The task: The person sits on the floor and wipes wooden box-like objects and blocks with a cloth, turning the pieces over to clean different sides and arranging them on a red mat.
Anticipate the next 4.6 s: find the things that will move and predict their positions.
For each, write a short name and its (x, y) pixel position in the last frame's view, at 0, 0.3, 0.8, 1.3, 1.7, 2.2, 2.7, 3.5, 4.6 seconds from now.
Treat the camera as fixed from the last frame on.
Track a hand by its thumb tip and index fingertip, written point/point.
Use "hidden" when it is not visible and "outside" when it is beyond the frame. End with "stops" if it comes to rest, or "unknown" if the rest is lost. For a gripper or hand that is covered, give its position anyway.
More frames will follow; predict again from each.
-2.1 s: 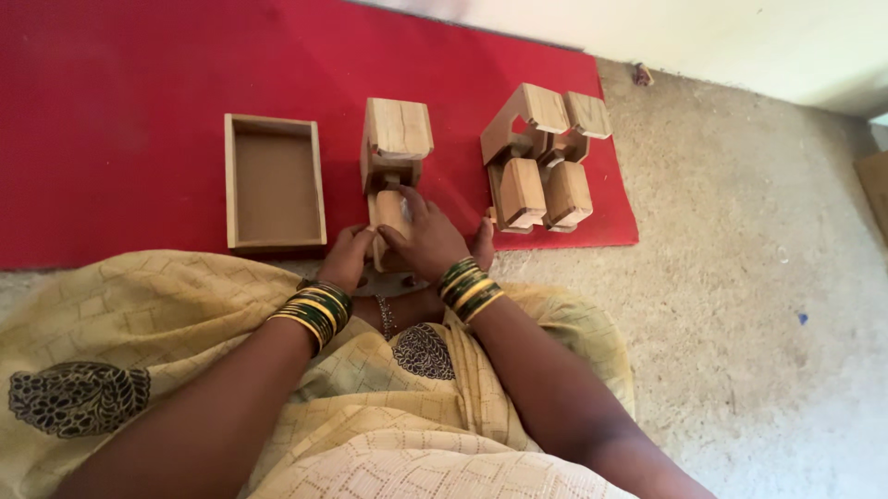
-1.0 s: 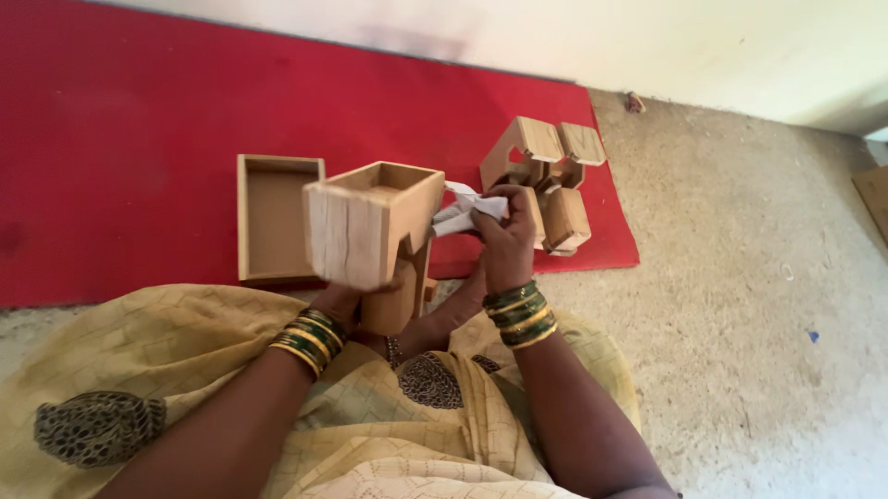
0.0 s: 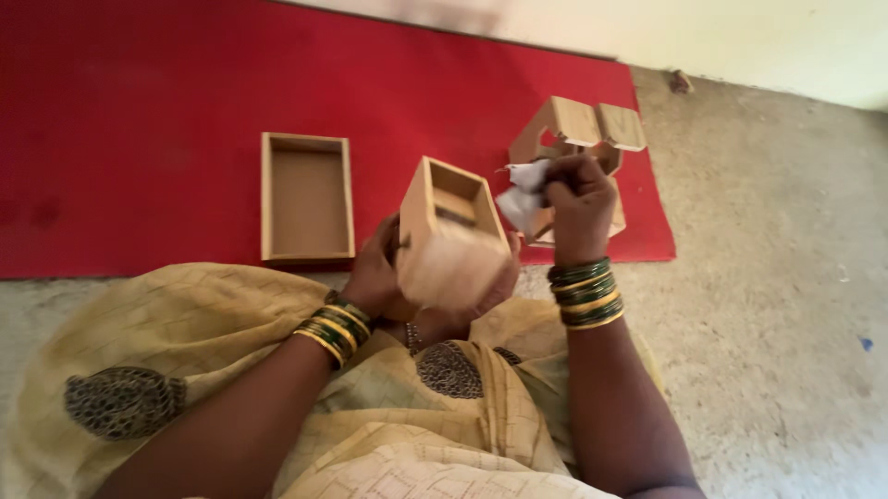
large wooden toy truck: (447, 238) (370, 186) (304, 157) stops
small wooden toy truck: (551, 147) (551, 147) (551, 147) (551, 147) (551, 147) (548, 162) (470, 150) (407, 187) (405, 194)
small white cloth: (524, 194) (490, 219) (471, 222) (465, 233) (521, 210) hidden hidden (430, 270) (533, 317)
left hand: (430, 276)/(409, 209) (401, 228)/(375, 202) (333, 185)/(310, 186) (270, 183)/(260, 194) (253, 202)/(269, 210) (252, 207)/(281, 221) (398, 256)/(383, 254) (406, 261)/(378, 210) (424, 353)/(422, 313)
right hand: (547, 184)/(544, 169) (513, 198)/(505, 184) (485, 201)/(479, 191) (472, 210)/(465, 202) (534, 189)/(534, 182) (526, 214)/(560, 163) (466, 191)/(468, 182) (439, 266)/(431, 237) (531, 310)/(513, 303)

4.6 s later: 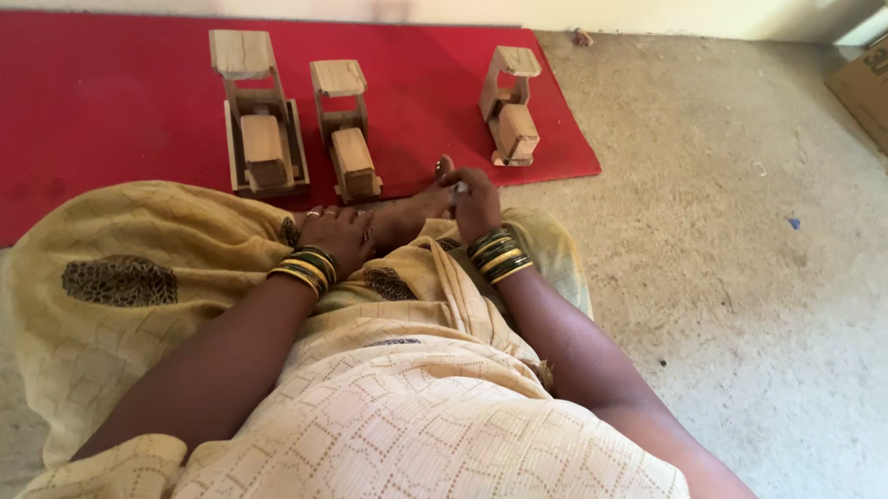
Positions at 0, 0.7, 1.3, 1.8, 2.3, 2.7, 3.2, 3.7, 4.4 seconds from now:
small wooden toy truck: (346, 128) (346, 128) (346, 128) (342, 112) (339, 99) (337, 100) (337, 102) (333, 96) (341, 101)
small white cloth: (459, 190) (455, 196) (386, 187) (349, 139) (361, 171) (370, 195) (364, 181) (343, 164) (329, 133)
left hand: (378, 237)/(373, 209) (427, 267)/(433, 250) (374, 211)/(344, 172) (355, 189)/(338, 161) (353, 175)/(333, 144) (351, 175)/(331, 144) (341, 182)/(333, 157) (349, 173)/(343, 163) (335, 138)/(322, 119)
right hand: (456, 184)/(440, 180) (464, 182)/(447, 174) (404, 190)/(394, 181) (364, 143)/(353, 138) (377, 153)/(373, 141) (383, 195)/(374, 188) (364, 204)/(355, 192) (356, 154)/(355, 132) (358, 164)/(365, 136)

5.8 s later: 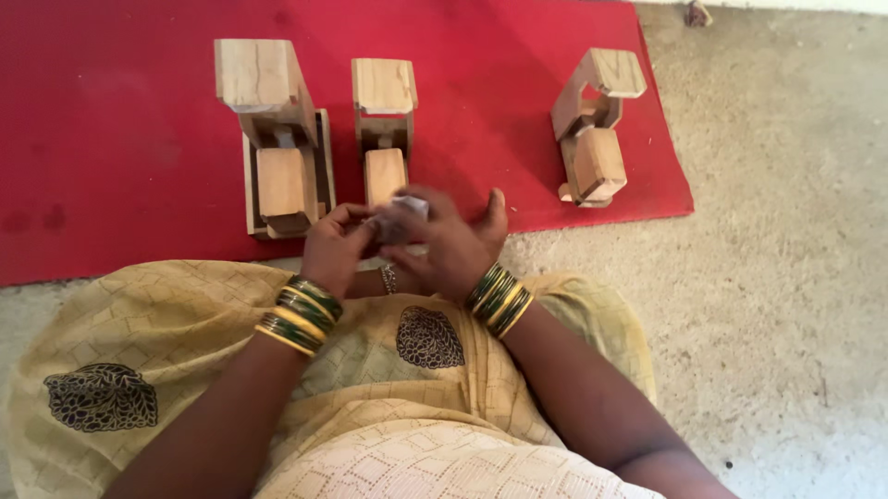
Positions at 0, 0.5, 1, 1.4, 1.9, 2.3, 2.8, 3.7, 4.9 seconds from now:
small white cloth: (404, 212) (418, 179) (402, 138) (381, 128) (388, 135) (381, 130) hidden hidden hidden
left hand: (375, 220)/(380, 212) (403, 234)/(350, 175) (394, 232)/(378, 211) (401, 225)/(386, 206) (401, 227)/(381, 199) (410, 228)/(377, 196) stops
right hand: (389, 248)/(381, 211) (421, 196)/(416, 163) (402, 161)/(393, 132) (367, 163)/(383, 120) (374, 157)/(385, 141) (369, 155)/(379, 151) (363, 150)/(369, 142) (362, 154)/(371, 158) (360, 137)/(369, 143)

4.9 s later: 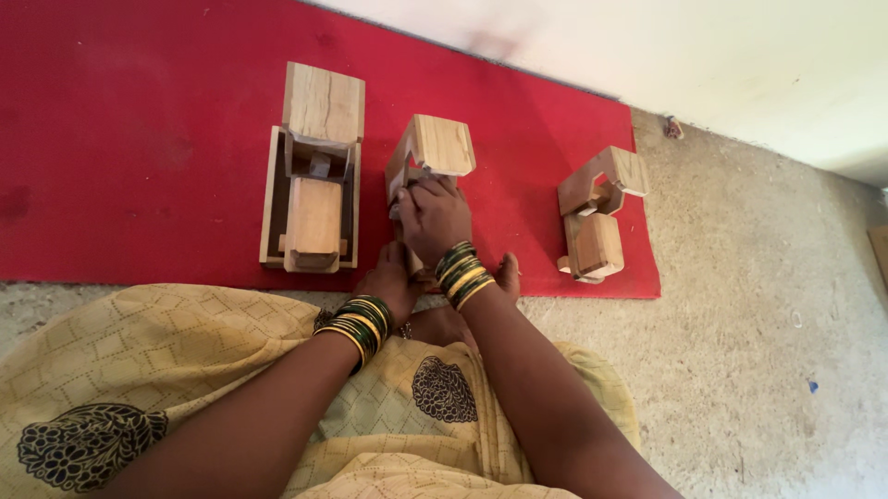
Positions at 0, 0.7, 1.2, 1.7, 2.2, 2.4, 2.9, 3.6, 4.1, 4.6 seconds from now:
small white cloth: hidden hidden hidden hidden hidden hidden hidden (458, 189) (466, 190) (506, 159)
right hand: (405, 192)/(408, 198) (413, 188)/(426, 185) (398, 208)/(403, 205) (423, 194)/(437, 195) (415, 205)/(433, 197) (416, 205)/(436, 197) (414, 201)/(440, 190) (433, 210)/(441, 190) (471, 206)/(472, 189) (499, 181)/(499, 155)

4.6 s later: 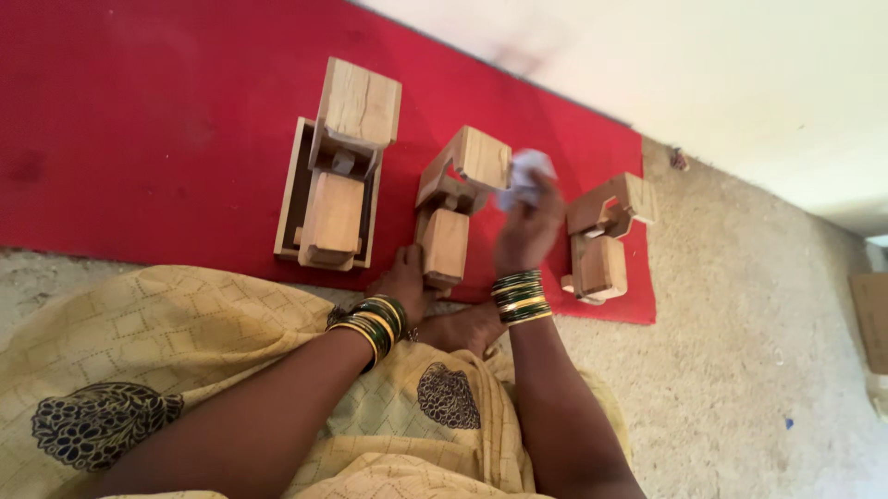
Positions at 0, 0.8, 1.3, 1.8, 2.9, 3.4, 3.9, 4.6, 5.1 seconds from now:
small wooden toy truck: (454, 202) (454, 199) (456, 213) (465, 212) (460, 206) (448, 213) (470, 207) (507, 294) (494, 279)
small white cloth: (526, 177) (489, 227) (490, 262) (477, 224) (445, 203) (473, 147) (523, 274) (571, 252) (582, 251)
left hand: (438, 292)/(417, 256) (462, 291)/(413, 235) (466, 284)/(415, 241) (457, 293)/(435, 234) (464, 292)/(419, 220) (467, 280)/(408, 234) (457, 262)/(462, 246) (447, 333)/(465, 254) (450, 316)/(451, 253)
right hand: (516, 199)/(519, 173) (474, 240)/(471, 240) (489, 273)/(493, 255) (418, 248)/(406, 235) (417, 243)/(409, 225) (459, 171)/(466, 157) (539, 261)/(539, 251) (580, 257)/(579, 242) (591, 270)/(592, 238)

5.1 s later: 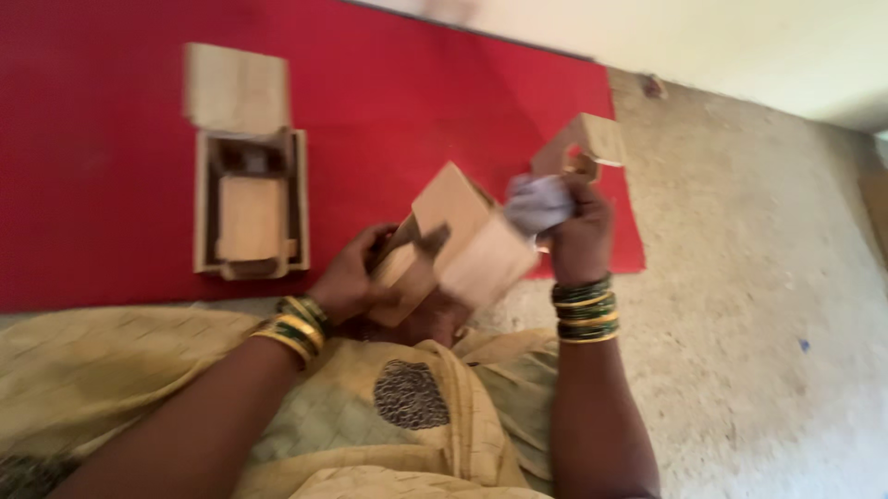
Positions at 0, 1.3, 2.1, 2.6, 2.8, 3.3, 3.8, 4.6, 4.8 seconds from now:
small wooden toy truck: (444, 252) (346, 171) (346, 171) (346, 171) (346, 165) (303, 157) (302, 164) (306, 161) (308, 159)
small wooden toy truck: (574, 166) (574, 166) (574, 166) (574, 166) (574, 166) (574, 166) (568, 184) (455, 156) (392, 183)
small white cloth: (536, 204) (432, 281) (473, 302) (469, 299) (468, 301) (412, 295) (562, 210) (450, 193) (390, 215)
left hand: (404, 299)/(399, 230) (178, 164)/(196, 154) (164, 201)/(169, 201) (357, 263)/(337, 190) (367, 258)/(369, 202) (336, 249)/(330, 200) (332, 257)/(331, 205) (337, 255)/(335, 205) (339, 246)/(335, 202)
right hand: (550, 223)/(544, 188) (441, 267)/(436, 265) (398, 286)/(404, 282) (392, 282)/(397, 280) (393, 282)/(396, 280) (413, 258)/(412, 256) (553, 218)/(596, 192) (443, 200)/(485, 163) (381, 243)/(404, 197)

